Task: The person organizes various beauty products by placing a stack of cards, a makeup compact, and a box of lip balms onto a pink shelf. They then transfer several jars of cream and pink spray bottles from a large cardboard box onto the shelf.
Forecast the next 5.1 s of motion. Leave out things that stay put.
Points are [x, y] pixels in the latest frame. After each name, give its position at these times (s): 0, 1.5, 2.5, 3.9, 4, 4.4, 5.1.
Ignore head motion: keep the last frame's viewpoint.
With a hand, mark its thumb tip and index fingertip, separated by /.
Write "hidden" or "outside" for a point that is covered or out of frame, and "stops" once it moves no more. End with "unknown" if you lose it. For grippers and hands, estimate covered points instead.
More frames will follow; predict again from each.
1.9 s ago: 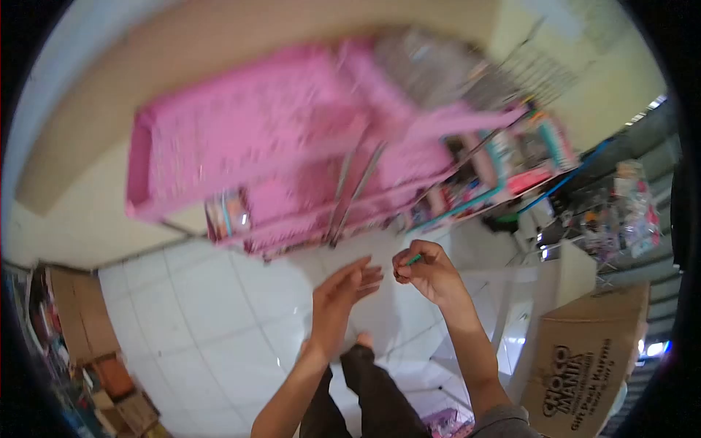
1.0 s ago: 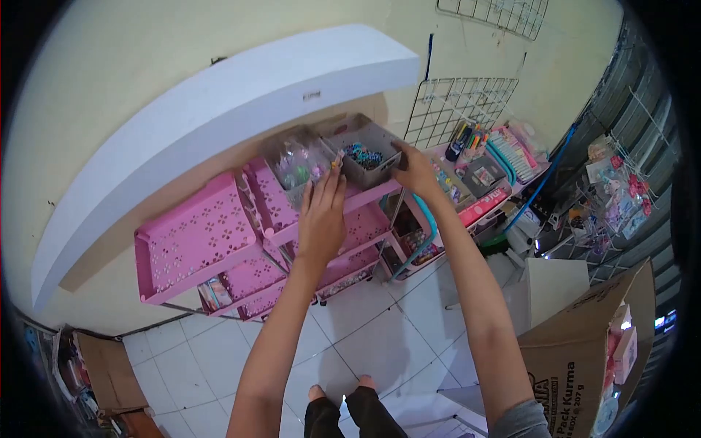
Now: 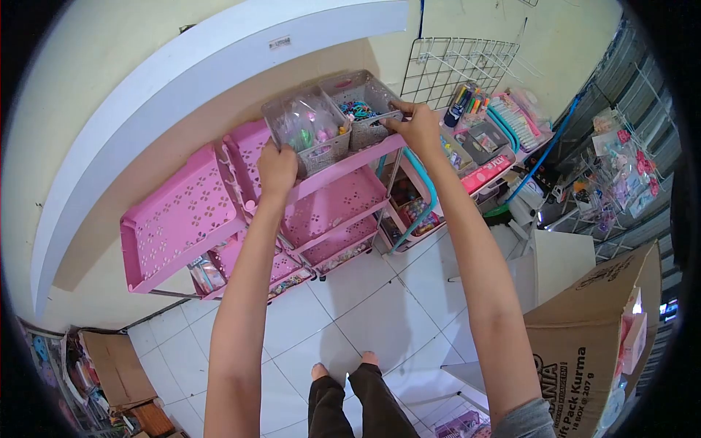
pink bunny box: hidden [635, 343] [635, 343] [657, 276] [652, 277] [651, 280] hidden
left hand: [285, 146]/[283, 140] [294, 387]/[285, 362] [630, 357]/[641, 334] [656, 308]/[656, 277] stops
right hand: [385, 122]/[394, 100] [517, 411]/[529, 390] unknown

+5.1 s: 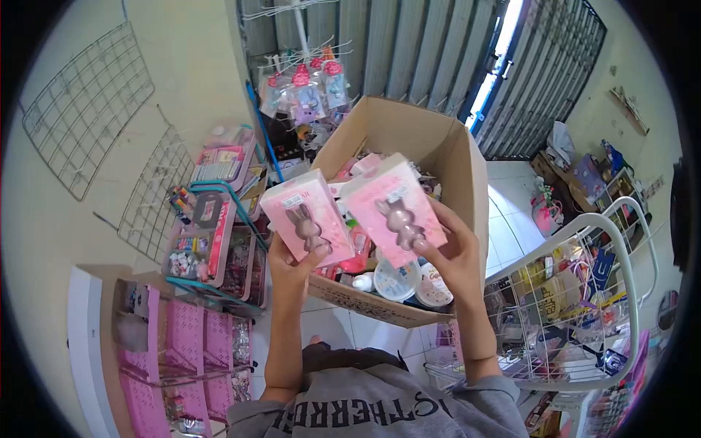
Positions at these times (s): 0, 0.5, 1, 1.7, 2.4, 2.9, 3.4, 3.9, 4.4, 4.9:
pink bunny box: [308, 221] [232, 389] outside [135, 411] [135, 403] [135, 404] [132, 400] [135, 403] outside [218, 389]
pink bunny box: [395, 212] [206, 378] [170, 437] [124, 407] [125, 391] [127, 388] [126, 385] [124, 392] [150, 407] [190, 344]
left hand: [324, 250]/[300, 217] [246, 403]/[224, 389] outside [143, 417]/[133, 415] [138, 403]/[130, 406] [137, 406]/[132, 409] [136, 402]/[129, 406] [138, 405]/[132, 408] outside [220, 395]/[211, 393]
right hand: [415, 244]/[426, 197] [275, 345]/[271, 309] [202, 430]/[189, 411] [128, 397]/[119, 390] [128, 378]/[123, 375] [127, 379]/[121, 373] [126, 375]/[120, 369] [123, 379]/[116, 370] [176, 384]/[163, 370] [223, 338]/[216, 325]

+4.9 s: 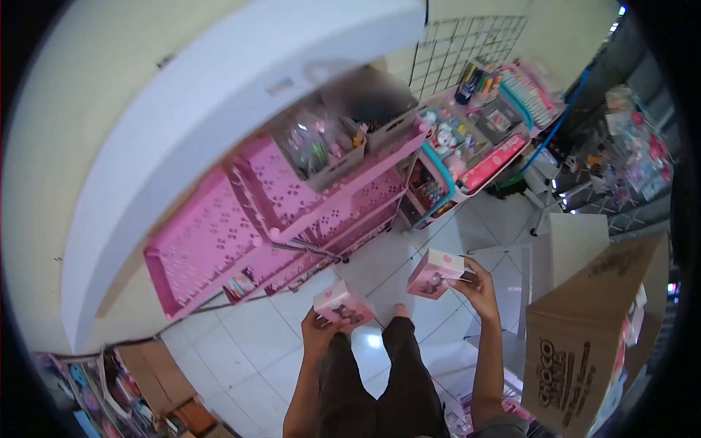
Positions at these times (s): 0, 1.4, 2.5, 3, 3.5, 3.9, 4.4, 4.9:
peach-pink bunny box: hidden hidden [635, 325] [635, 325] [621, 311] hidden hidden hidden
left hand: [345, 321]/[330, 303] [298, 196]/[288, 198] [433, 378]/[414, 357] [640, 354]/[651, 330] [630, 303]/[634, 279] unknown
right hand: [448, 285]/[452, 260] [325, 168]/[324, 155] [511, 395]/[520, 379] unknown

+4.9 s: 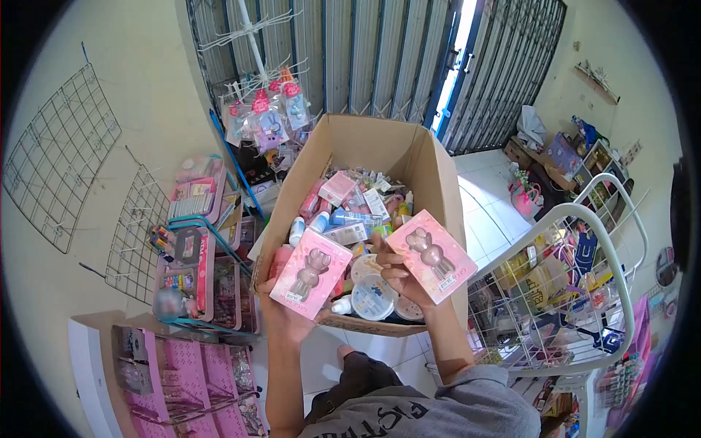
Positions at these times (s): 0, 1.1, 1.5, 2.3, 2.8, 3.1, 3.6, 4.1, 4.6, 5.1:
pink bunny box: [311, 274] outside outside outside outside [201, 402] [179, 393] [179, 393] [179, 395] hidden
peach-pink bunny box: [432, 256] outside outside [200, 435] [212, 389] [212, 367] [180, 373] [180, 376] [178, 378] hidden
left hand: [271, 276]/[312, 256] outside outside outside outside [209, 404]/[200, 406] [184, 396]/[178, 396] [180, 397]/[172, 401] [184, 395]/[180, 404] [266, 383]/[255, 377]
right hand: [434, 229]/[396, 223] outside outside outside [219, 394]/[215, 390] [222, 375]/[213, 365] [185, 371]/[177, 368] [180, 374]/[170, 367] [183, 376]/[171, 363] [262, 366]/[245, 345]

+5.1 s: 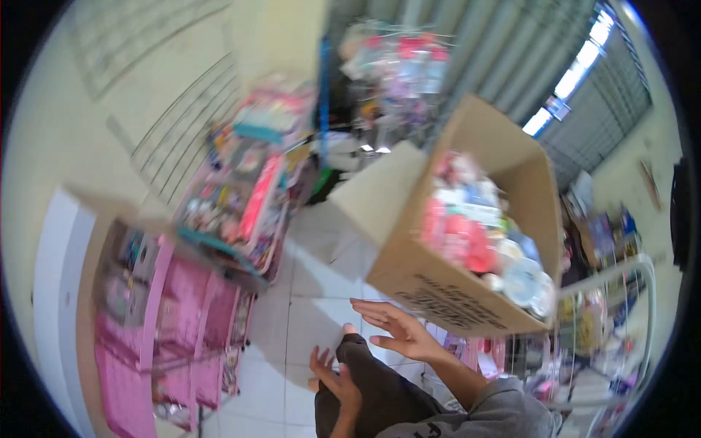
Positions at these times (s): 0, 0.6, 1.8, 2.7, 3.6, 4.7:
pink bunny box: hidden [545, 155] [476, 116] [186, 396] [171, 334] [174, 334]
left hand: [338, 360]/[314, 347] [489, 169]/[465, 144] [442, 118]/[454, 115] [188, 409]/[160, 396] [182, 341]/[173, 340] [195, 341]/[180, 347]
right hand: [374, 341]/[360, 307] [574, 202]/[571, 180] [505, 108]/[484, 80] [213, 388]/[191, 369] [180, 329]/[172, 321] [180, 304]/[165, 301]

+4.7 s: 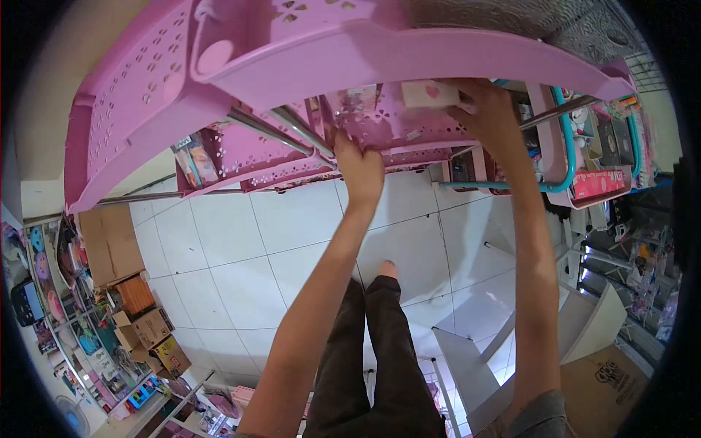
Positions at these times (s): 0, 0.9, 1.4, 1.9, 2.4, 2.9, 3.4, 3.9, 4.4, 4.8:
peach-pink bunny box: [429, 95] [422, 106] [416, 116] [364, 128] stops
left hand: [367, 151]/[332, 122] [368, 144]/[357, 117] [344, 192]/[345, 163] [349, 174]/[353, 148] [355, 173]/[342, 150] [332, 172]/[321, 147] [335, 205]/[326, 176] unknown
right hand: [451, 107]/[445, 71] [403, 54]/[406, 35] [461, 131]/[457, 92] [389, 137]/[385, 108] [390, 154]/[389, 122] [386, 61]/[368, 59] [504, 119]/[471, 90] unknown

